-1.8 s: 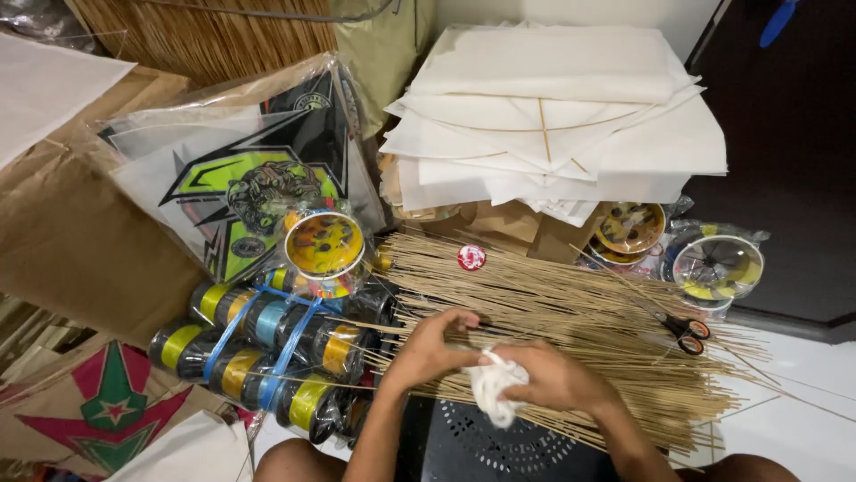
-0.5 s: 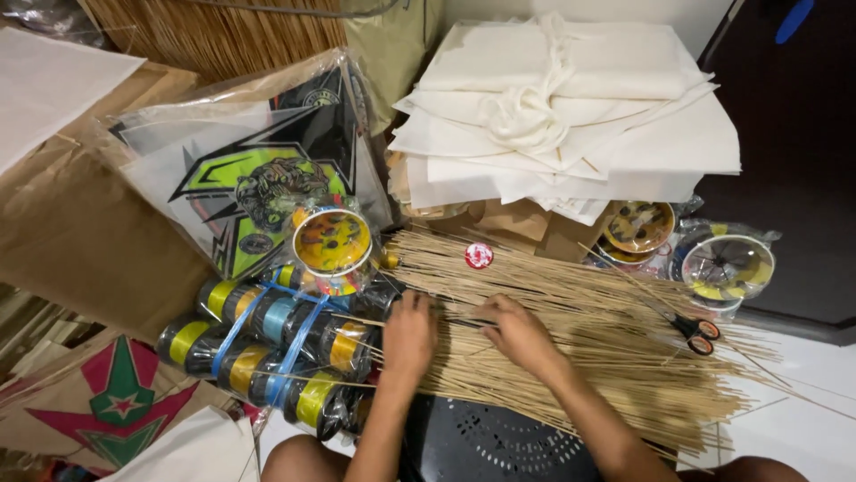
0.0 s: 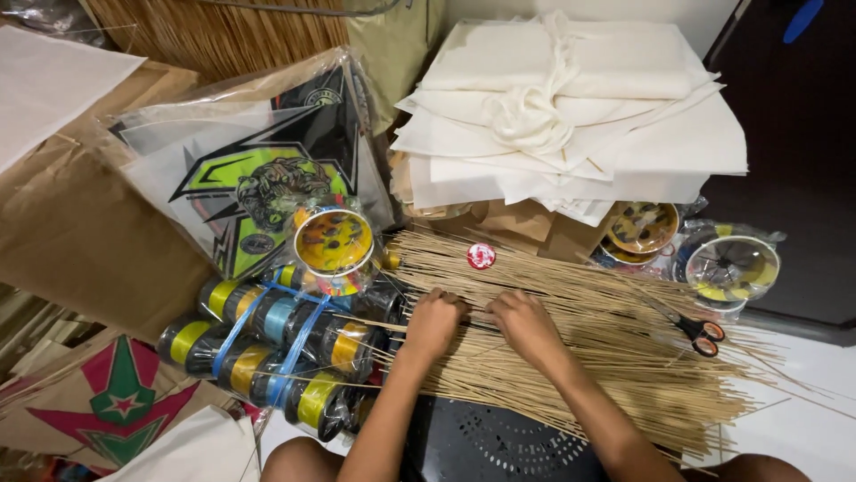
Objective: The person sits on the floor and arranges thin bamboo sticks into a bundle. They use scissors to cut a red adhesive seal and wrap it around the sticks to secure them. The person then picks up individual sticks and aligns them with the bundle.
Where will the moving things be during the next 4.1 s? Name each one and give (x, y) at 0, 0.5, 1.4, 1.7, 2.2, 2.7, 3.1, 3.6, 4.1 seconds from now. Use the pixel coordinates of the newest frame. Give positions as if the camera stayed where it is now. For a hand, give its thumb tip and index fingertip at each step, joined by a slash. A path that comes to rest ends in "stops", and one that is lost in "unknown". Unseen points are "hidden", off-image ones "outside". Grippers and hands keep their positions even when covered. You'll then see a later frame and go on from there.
black and orange scissors: (693, 329) (693, 329) (690, 325) (709, 329) (715, 337) (657, 339) (583, 306) (553, 269) (551, 273)
round red and white spool: (480, 256) (480, 256) (480, 256) (480, 256) (480, 256) (480, 256) (485, 257) (489, 249) (500, 263)
left hand: (456, 315)/(462, 316) (462, 319)/(468, 311) (485, 330)/(502, 318) (480, 328)/(501, 321) (508, 316)/(506, 308) (482, 269)/(466, 256) (496, 269)/(472, 247) (500, 267)/(477, 237) (503, 283)/(499, 228)
right hand: (495, 322)/(492, 320) (524, 321)/(521, 323) (687, 340)/(715, 312) (710, 344)/(716, 317) (723, 357)/(723, 342) (657, 349)/(656, 349) (587, 330)/(581, 317) (547, 285)/(549, 271) (553, 282)/(551, 264)

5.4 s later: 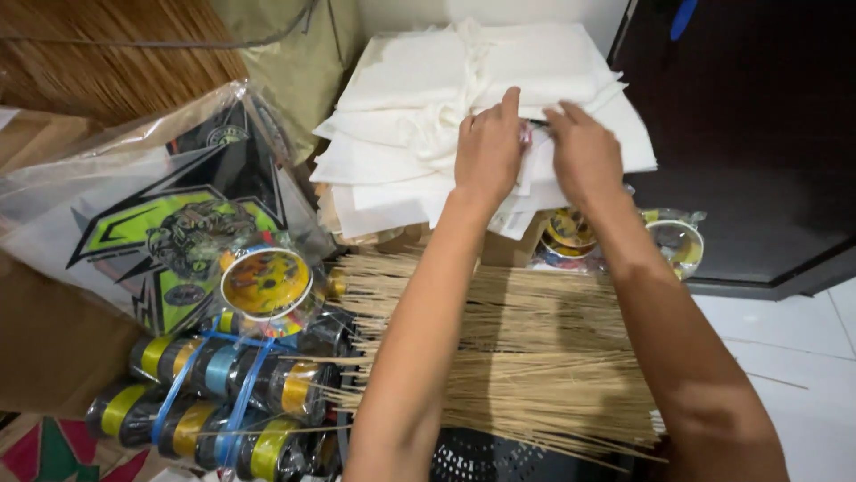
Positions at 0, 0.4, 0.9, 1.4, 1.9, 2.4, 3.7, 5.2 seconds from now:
left hand: (516, 136)/(517, 95) (463, 195)/(451, 176) (394, 333)/(391, 314) (369, 327)/(367, 326) (345, 324)/(347, 321) (304, 318)/(305, 315) (284, 327)/(285, 326) (347, 348)/(337, 331)
right hand: (556, 127)/(546, 108) (568, 156)/(572, 146) (436, 327)/(434, 325) (441, 327)/(438, 327) (469, 337)/(463, 324) (465, 333)/(458, 327) (371, 344)/(368, 341) (374, 366)/(375, 366)

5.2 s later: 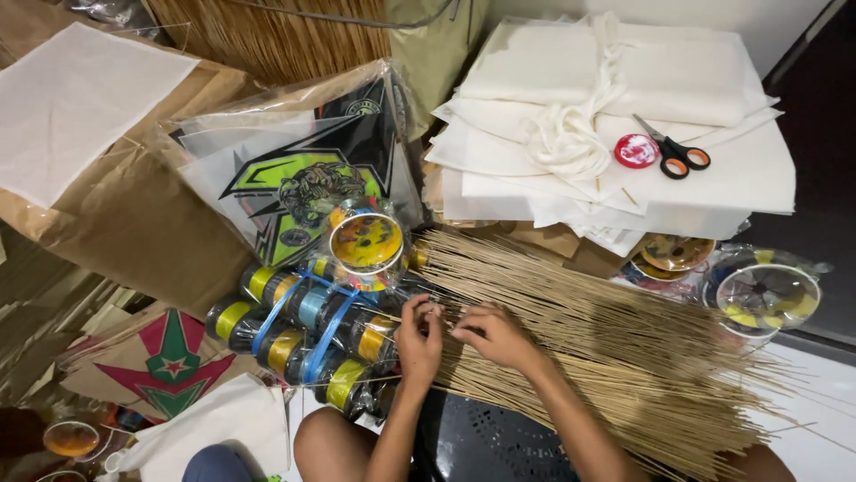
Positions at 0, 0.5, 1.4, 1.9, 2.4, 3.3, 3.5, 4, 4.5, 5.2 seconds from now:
long thin bamboo stick: hidden hidden (292, 293) (264, 288) hidden hidden hidden hidden hidden hidden
short thin bamboo stick: hidden hidden hidden hidden hidden (309, 257) (305, 227) (321, 230) (313, 232) (336, 234)
left hand: (435, 313)/(429, 296) (462, 336)/(442, 300) (408, 344)/(390, 329) (408, 326)/(426, 322) (414, 314)/(432, 315) (400, 312)/(419, 313) (408, 314)/(427, 316) (416, 317)/(436, 321) (410, 318)/(428, 319) (408, 318)/(427, 319)
right hand: (456, 334)/(455, 334) (498, 348)/(488, 347) (475, 338)/(464, 343) (479, 330)/(473, 323) (466, 328)/(462, 323) (440, 306)/(417, 297) (445, 296)/(425, 286) (445, 319)/(411, 309) (449, 319)/(437, 316) (407, 302)/(403, 297)

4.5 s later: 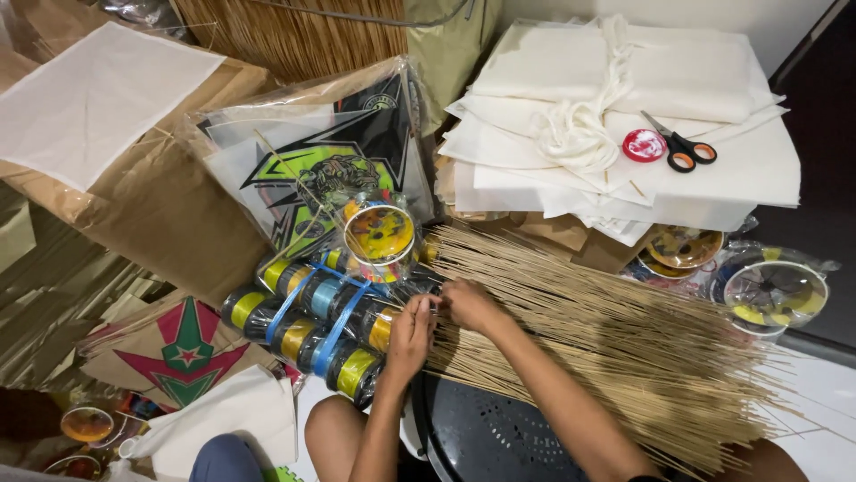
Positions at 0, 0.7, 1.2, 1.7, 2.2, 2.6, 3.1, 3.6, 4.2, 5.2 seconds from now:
long thin bamboo stick: hidden hidden (671, 212) (816, 199) (711, 232) (711, 245) (710, 247) (706, 247) (694, 258) hidden
short thin bamboo stick: (332, 218) (353, 221) (535, 229) (616, 264) (666, 299) (686, 308) (686, 314) (678, 317) (658, 330) (628, 370)
left hand: (422, 302)/(440, 305) (421, 302)/(439, 305) (501, 329)/(501, 328) (560, 345)/(549, 322) (463, 276)/(461, 233) (469, 267)/(478, 265) (462, 264)/(461, 275) (459, 269)/(457, 262) (458, 250)/(447, 259) (484, 280)/(477, 275)
right hand: (459, 310)/(447, 307) (419, 290)/(415, 285) (530, 292)/(507, 261) (593, 285)/(571, 291) (650, 308)/(625, 321) (672, 317)/(651, 333) (676, 318)/(652, 325) (674, 317)/(650, 324) (652, 326)/(632, 331) (494, 287)/(481, 294)

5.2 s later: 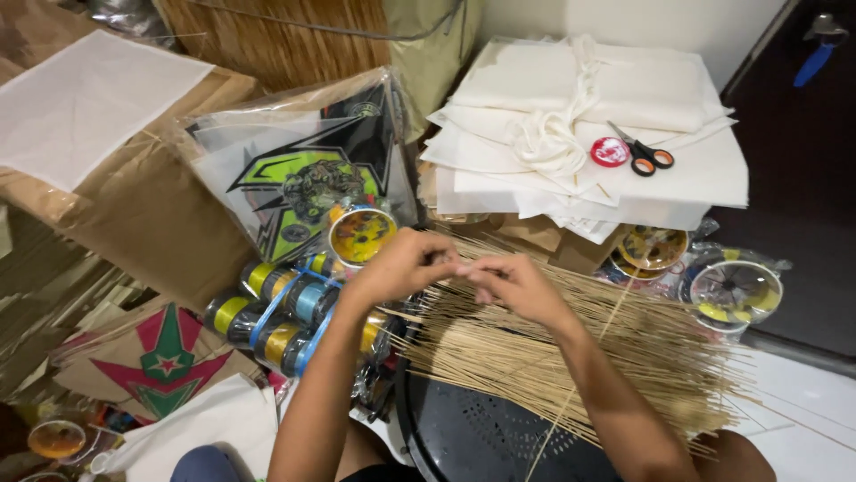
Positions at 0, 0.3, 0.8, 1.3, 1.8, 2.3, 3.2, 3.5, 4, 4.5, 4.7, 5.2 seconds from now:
short thin bamboo stick: (593, 351) (615, 386) stops
thin white thread: (463, 269) (454, 257) (452, 267) (450, 282) (450, 282) (504, 247) (462, 287) (464, 291) (483, 299) (456, 272) (450, 258) (486, 258)
left hand: (462, 274)/(456, 270) (401, 263)/(398, 264) (419, 276)/(416, 282) (437, 283)/(432, 290) (442, 286)/(438, 290) (415, 290)/(401, 304) (456, 288)/(467, 298) (442, 289)/(451, 301) (478, 294)/(482, 295) (392, 240)/(397, 241) (358, 230)/(363, 230) (410, 250)/(410, 252)
right hand: (472, 280)/(460, 287) (509, 264)/(500, 260) (496, 264)/(480, 265) (469, 284)/(455, 288) (478, 295)/(472, 241) (616, 203)/(601, 206) (472, 318)/(455, 280) (484, 294)/(475, 290) (485, 300)/(477, 301) (515, 292)/(507, 292) (540, 287)/(534, 283) (568, 278)/(563, 270)

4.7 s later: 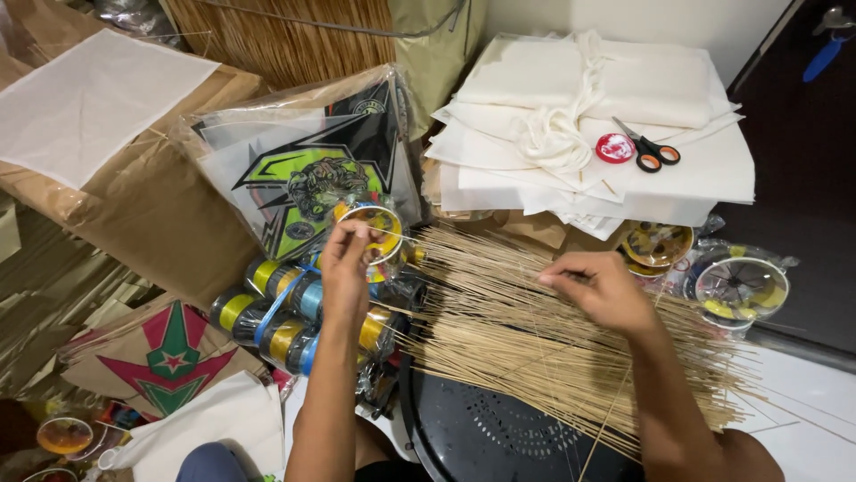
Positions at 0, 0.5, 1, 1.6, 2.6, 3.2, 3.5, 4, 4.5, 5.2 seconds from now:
thin white thread: (455, 254) (490, 255) (529, 288) (530, 286) (533, 292) (539, 295) (533, 290) (544, 297) (541, 297) (523, 280)
left hand: (363, 227)/(367, 227) (414, 247)/(415, 249) (523, 289)/(525, 285) (518, 285)/(516, 281) (531, 301)/(529, 294) (532, 295)/(535, 292) (523, 286)/(526, 286) (539, 296)/(544, 293) (534, 290)/(540, 292) (496, 263)/(504, 263)
right hand: (545, 284)/(539, 280) (573, 275)/(568, 267) (538, 289)/(530, 290) (545, 291)/(537, 292) (542, 294)/(537, 294) (549, 300)/(542, 302) stops

